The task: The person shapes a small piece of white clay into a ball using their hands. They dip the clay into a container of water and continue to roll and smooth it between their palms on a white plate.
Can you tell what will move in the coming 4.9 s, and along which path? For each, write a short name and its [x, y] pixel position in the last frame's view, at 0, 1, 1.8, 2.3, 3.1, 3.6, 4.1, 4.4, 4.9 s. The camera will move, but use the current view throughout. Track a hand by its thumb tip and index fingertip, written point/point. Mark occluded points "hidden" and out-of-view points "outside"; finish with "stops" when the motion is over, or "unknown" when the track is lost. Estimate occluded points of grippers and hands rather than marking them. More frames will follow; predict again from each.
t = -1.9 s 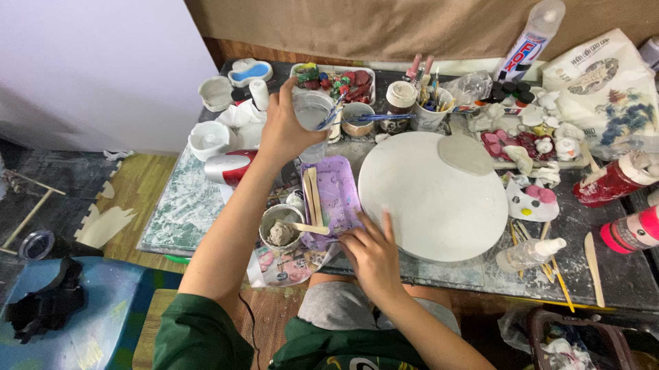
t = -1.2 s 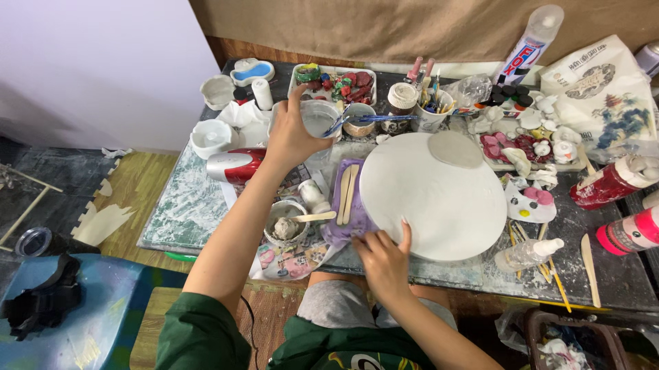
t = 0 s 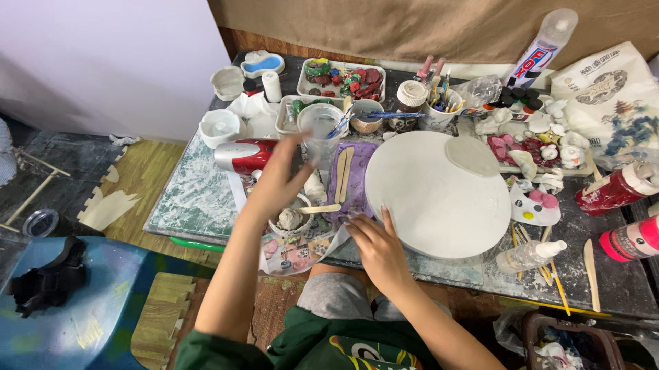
flat round gray clay slab: [472, 156] [472, 156] [455, 150] [455, 203] [425, 219] stops
round white turntable plate: [438, 193] [438, 193] [438, 193] [438, 193] [438, 193] [430, 196] [425, 198] [425, 191] [425, 191]
small clear spray bottle: [529, 256] [529, 256] [529, 256] [529, 256] [529, 256] [529, 256] [529, 256] [529, 256] [584, 247]
left hand: [317, 166]/[309, 132] [362, 212]/[362, 205] [425, 176]/[411, 150] [436, 195]/[445, 186] [413, 192]/[417, 164] [366, 192]/[358, 178] [371, 197]/[347, 174] [399, 207]/[404, 188] [470, 216]/[474, 191]
right hand: [361, 240]/[348, 224] [434, 217]/[442, 199] [469, 153]/[482, 133] [483, 191]/[459, 176] [433, 219]/[440, 198] [482, 224]/[491, 209] [477, 238]/[491, 223] [547, 268]/[602, 272] [566, 254]/[602, 244]

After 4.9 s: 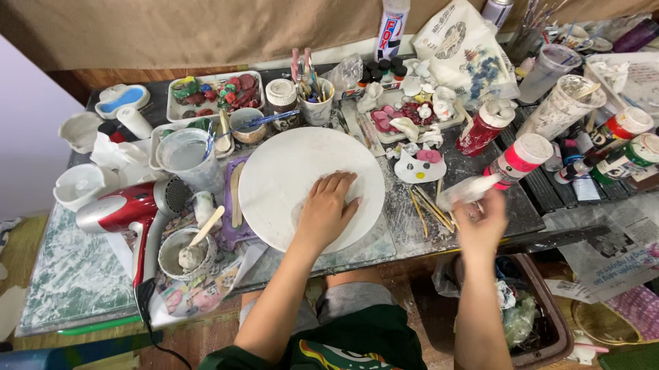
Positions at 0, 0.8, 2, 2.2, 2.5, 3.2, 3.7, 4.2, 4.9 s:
small clear spray bottle: [467, 191] [480, 176] stops
small white clay figure with key ring: hidden hidden [412, 109] [414, 109] [414, 95] [345, 189] [330, 195] [309, 180] [298, 173]
left hand: [358, 199]/[354, 174] [357, 184]/[353, 167] [359, 159]/[354, 146] [355, 158]/[351, 146] [355, 157]/[351, 140] [329, 187]/[343, 179] [330, 210]/[325, 183] [317, 190]/[304, 172] [306, 180]/[293, 168]
right hand: [456, 203]/[479, 185] [419, 128]/[431, 109] [415, 117]/[419, 110] [416, 115]/[423, 107] [417, 98]/[424, 90] [359, 172]/[358, 162] [349, 182]/[351, 171] [421, 132]/[426, 127] [419, 108]/[423, 109]

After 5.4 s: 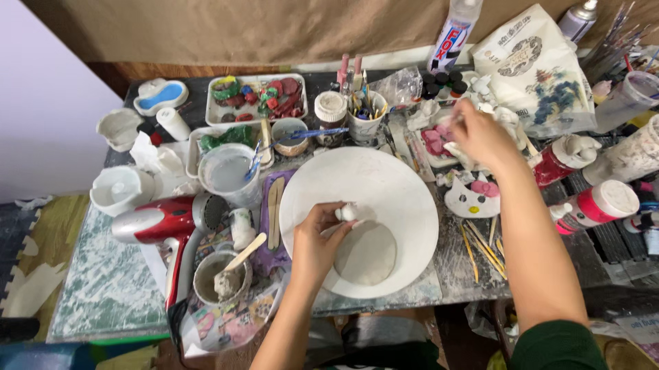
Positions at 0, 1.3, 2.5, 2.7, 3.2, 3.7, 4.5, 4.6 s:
small white clay figure with key ring: [348, 212] [362, 265] [370, 268] [369, 269] [368, 265] [344, 268] [333, 270] [340, 269]
left hand: [351, 224]/[342, 205] [347, 255]/[373, 250] [359, 254]/[367, 253] [358, 250]/[366, 255] [355, 245]/[367, 250] [351, 283]/[347, 252] [327, 275]/[330, 256] [331, 261]/[338, 257]
right hand: [452, 125]/[458, 117] [398, 256]/[388, 259] [380, 263]/[400, 268] [380, 264]/[399, 271] [379, 261]/[396, 270] [375, 261]/[383, 266] [353, 250]/[349, 255] [358, 249]/[355, 253]

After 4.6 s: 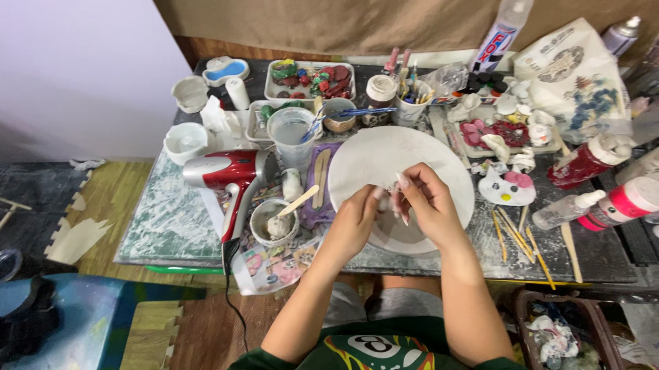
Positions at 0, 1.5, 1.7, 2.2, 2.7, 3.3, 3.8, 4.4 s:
flat round gray clay slab: [399, 222] [403, 219] [408, 215] [403, 214] [396, 214] [380, 170] [380, 161] [380, 161]
small white clay figure with key ring: [385, 200] [436, 202] [440, 200] [473, 197] [475, 204] [450, 202] [439, 195] [423, 198]
long flat wooden stick: [299, 200] [299, 200] [299, 200] [299, 200] [299, 200] [299, 200] [282, 188] [285, 188]
left hand: [379, 192]/[382, 195] [408, 249]/[402, 192] [411, 244]/[403, 187] [414, 170]/[428, 152] [410, 221]/[406, 167] [390, 186]/[385, 150] [286, 196]/[286, 178] [303, 178]/[304, 170]
right hand: [405, 182]/[400, 188] [440, 204]/[451, 210] [445, 205]/[446, 195] [479, 201]/[476, 203] [482, 207]/[476, 206] [458, 205]/[458, 206] [449, 195]/[449, 198] [430, 208]/[449, 192]

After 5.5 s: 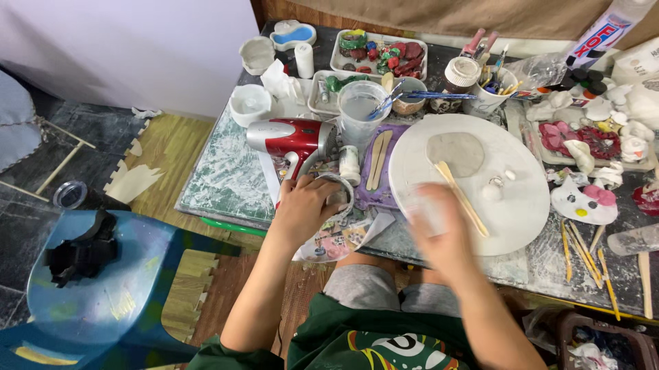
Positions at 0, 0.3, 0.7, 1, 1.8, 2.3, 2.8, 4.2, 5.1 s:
small white clay figure with key ring: [492, 191] [492, 191] [492, 191] [504, 194] [564, 201] [503, 215] [467, 212] [368, 188] hidden
rough grayish clay lump: [344, 205] [344, 205] [344, 205] [344, 205] [344, 205] [344, 205] hidden [339, 192] [293, 174]
left hand: [339, 206]/[336, 189] [343, 206]/[337, 187] [345, 203]/[335, 181] [347, 203]/[336, 190] [355, 198]/[342, 182] [472, 222]/[480, 205] [352, 202]/[346, 188] [339, 209]/[324, 189] [297, 184]/[282, 173]
right hand: [409, 212]/[420, 192] [355, 211]/[357, 193] [407, 185]/[414, 164] [488, 199]/[511, 187] [572, 205]/[564, 192] [509, 220]/[499, 203] [467, 217]/[464, 191] [370, 198]/[365, 179] [335, 191]/[320, 170]

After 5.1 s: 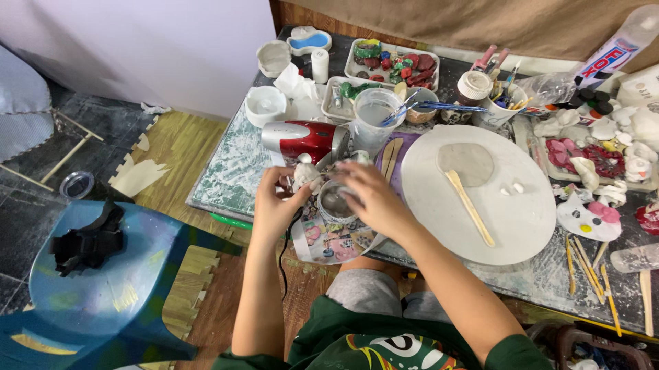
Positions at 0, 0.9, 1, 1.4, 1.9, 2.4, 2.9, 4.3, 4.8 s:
clear plastic water cup with blue brushes: [377, 118] [376, 114] [379, 116] [370, 152] [363, 157] [359, 165] [355, 165] [372, 107] [388, 112]
rough grayish clay lump: [306, 178] [301, 184] [301, 185] [301, 187] [301, 187] [300, 188] [301, 188] [314, 189] [375, 156]
left hand: [310, 188]/[296, 177] [307, 191]/[300, 187] [306, 191]/[298, 189] [308, 192]/[299, 191] [309, 194]/[299, 190] [308, 194]/[298, 191] [310, 196]/[299, 192] [318, 197]/[310, 195] [374, 174]/[358, 152]
right hand: [347, 196]/[333, 174] [364, 134]/[392, 83] [368, 144]/[391, 80] [380, 185]/[359, 124] [378, 192]/[347, 135] [372, 194]/[342, 146] [372, 193]/[339, 142] [365, 128]/[387, 80] [443, 136]/[439, 116]

